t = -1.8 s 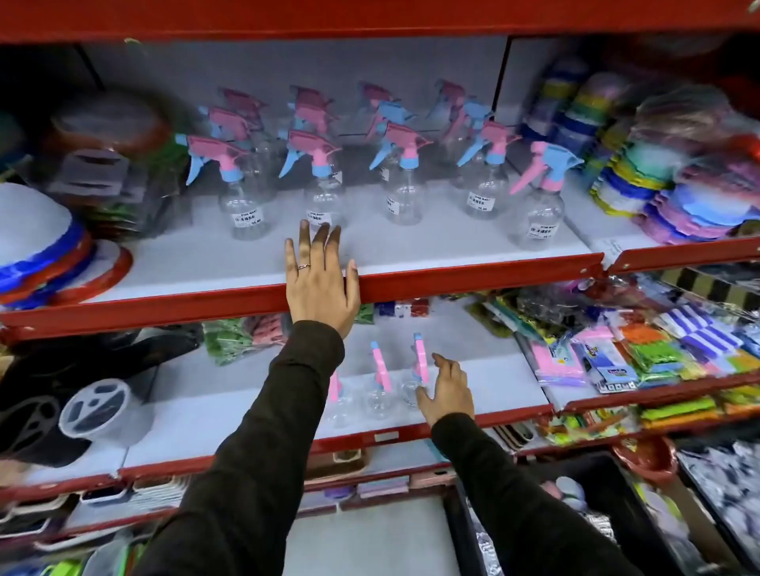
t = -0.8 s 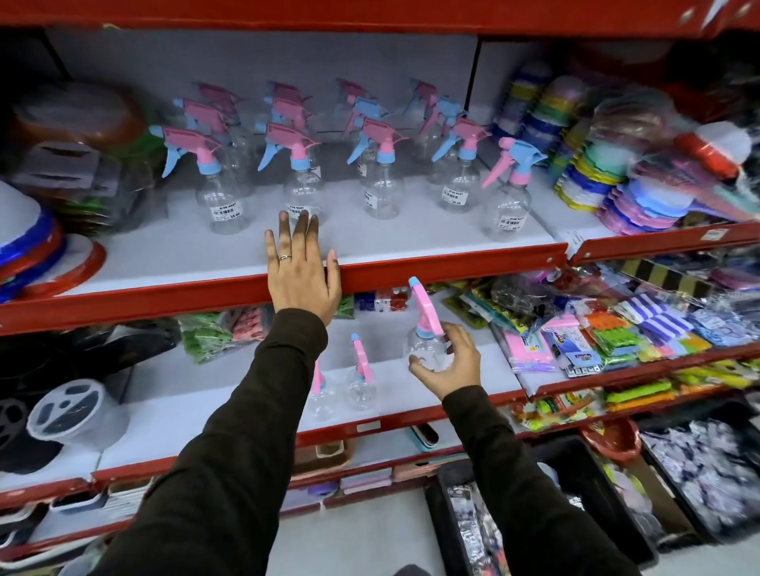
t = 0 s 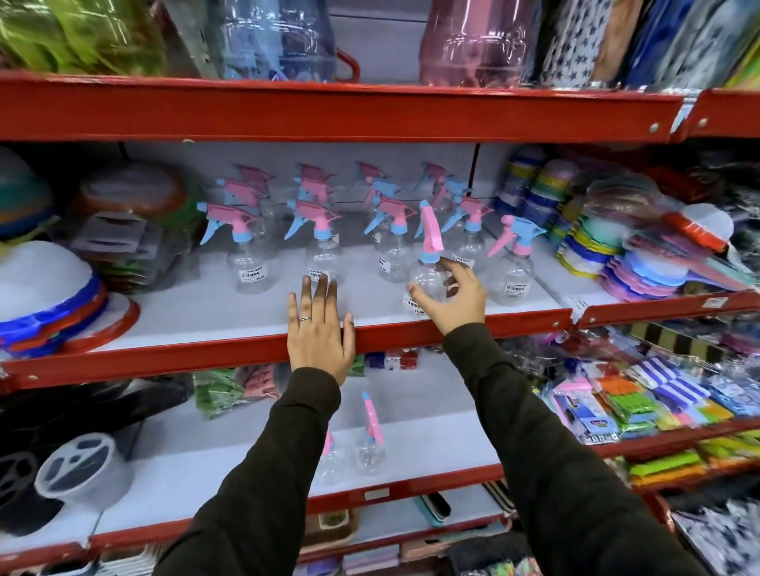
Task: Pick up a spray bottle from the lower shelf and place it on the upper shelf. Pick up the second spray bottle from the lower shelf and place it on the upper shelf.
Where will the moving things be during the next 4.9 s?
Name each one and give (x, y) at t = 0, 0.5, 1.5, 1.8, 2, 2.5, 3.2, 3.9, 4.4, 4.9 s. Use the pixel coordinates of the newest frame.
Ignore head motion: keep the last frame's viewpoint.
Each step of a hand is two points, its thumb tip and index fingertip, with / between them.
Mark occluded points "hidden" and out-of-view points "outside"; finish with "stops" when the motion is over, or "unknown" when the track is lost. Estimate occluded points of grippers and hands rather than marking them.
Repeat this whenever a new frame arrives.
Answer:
clear spray bottle, pink head: (429, 266) (413, 268) (410, 266) stops
clear spray bottle, pink head: (370, 438) (370, 438) (370, 438) (370, 438) (370, 438) (370, 438) (370, 438) (379, 426) (371, 345) (325, 265)
left hand: (346, 315)/(326, 283) (345, 315)/(325, 283) (347, 315)/(326, 285) (347, 315)/(326, 285) (348, 315)/(327, 286) (287, 314)/(266, 287) (270, 313)/(251, 286) stops
right hand: (412, 286)/(433, 266) (399, 288)/(409, 268) (391, 287)/(426, 263) (395, 289)/(421, 263) (393, 290)/(423, 260) (386, 324)/(401, 301) (359, 471)/(385, 434) (363, 459)/(386, 423) (353, 381)/(380, 349) (309, 292)/(339, 265)

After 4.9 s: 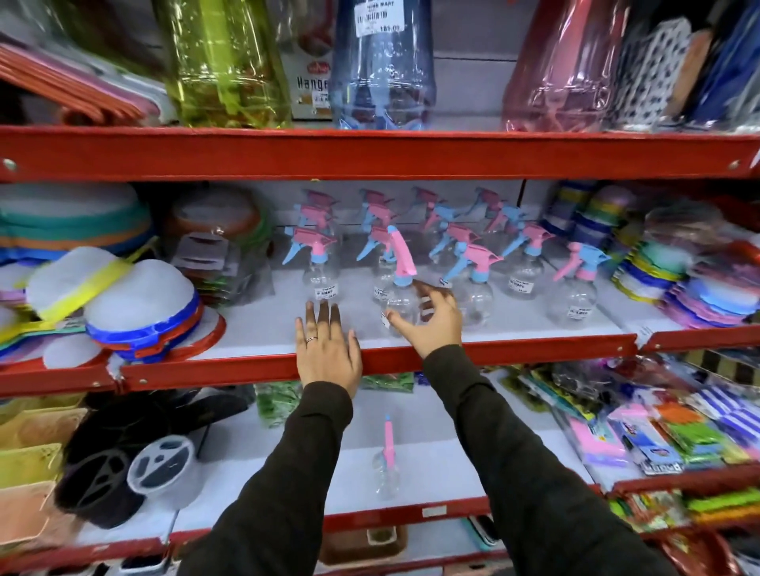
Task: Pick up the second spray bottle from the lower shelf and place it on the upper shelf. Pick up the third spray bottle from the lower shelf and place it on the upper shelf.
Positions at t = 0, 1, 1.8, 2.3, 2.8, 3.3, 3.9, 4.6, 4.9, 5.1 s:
clear spray bottle, pink head: (387, 461) (387, 461) (387, 461) (387, 461) (387, 461) (388, 454) (369, 398) (319, 290) stops
left hand: (350, 332)/(328, 307) (350, 332)/(329, 311) (351, 331)/(330, 310) (321, 338)/(304, 315) (286, 340)/(274, 314) stops
right hand: (389, 312)/(414, 286) (386, 314)/(408, 289) (385, 315)/(415, 291) (405, 337)/(424, 317) (397, 454)/(408, 432) (363, 485)/(386, 456) (343, 434)/(370, 397) (297, 325)/(338, 292) (303, 331)/(333, 301) (301, 331)/(338, 297)

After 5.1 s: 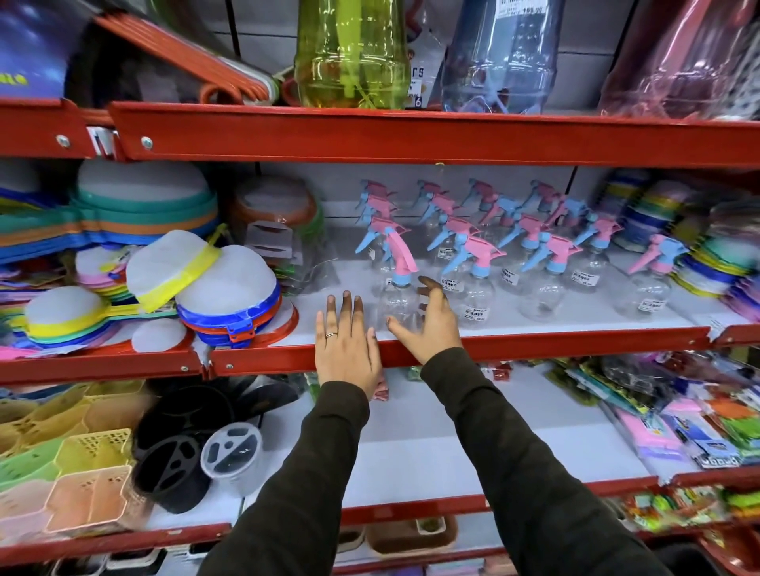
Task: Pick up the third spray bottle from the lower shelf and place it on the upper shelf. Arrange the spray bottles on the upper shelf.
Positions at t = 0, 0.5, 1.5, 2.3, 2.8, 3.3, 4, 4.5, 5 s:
left hand: (372, 328)/(353, 300) (372, 328)/(353, 298) (393, 315)/(381, 290) (412, 323)/(408, 305) (470, 299)/(448, 286) (471, 298)/(457, 297) (544, 289)/(538, 288) (556, 292)/(546, 289) (594, 296)/(593, 292)
right hand: (387, 319)/(420, 286) (392, 316)/(420, 285) (403, 315)/(422, 290) (440, 326)/(442, 302) (503, 305)/(502, 289) (497, 307)/(496, 289) (575, 309)/(577, 290) (570, 305)/(566, 285) (646, 309)/(641, 290)

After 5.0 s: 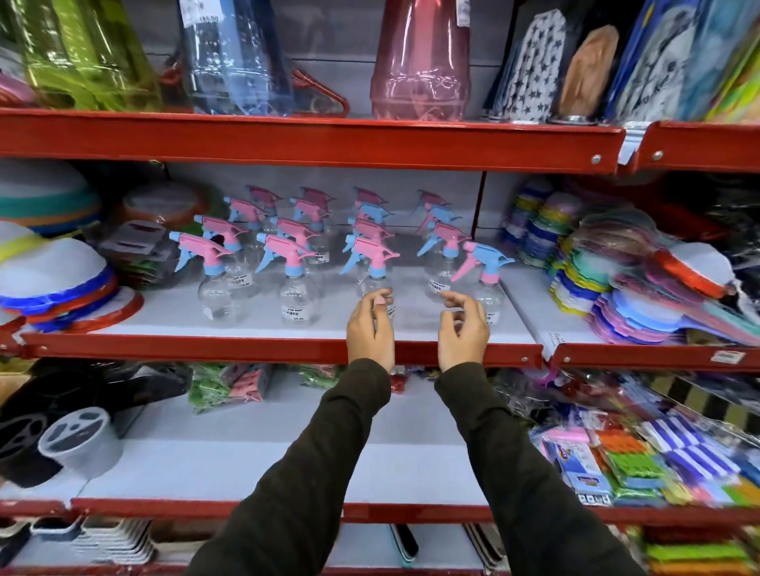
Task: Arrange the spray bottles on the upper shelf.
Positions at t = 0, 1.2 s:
clear spray bottle, blue head: (486, 286) (459, 287)
left hand: (379, 300)/(392, 297) (451, 295)/(445, 294)
right hand: (449, 318)/(441, 297) (469, 309)/(479, 292)

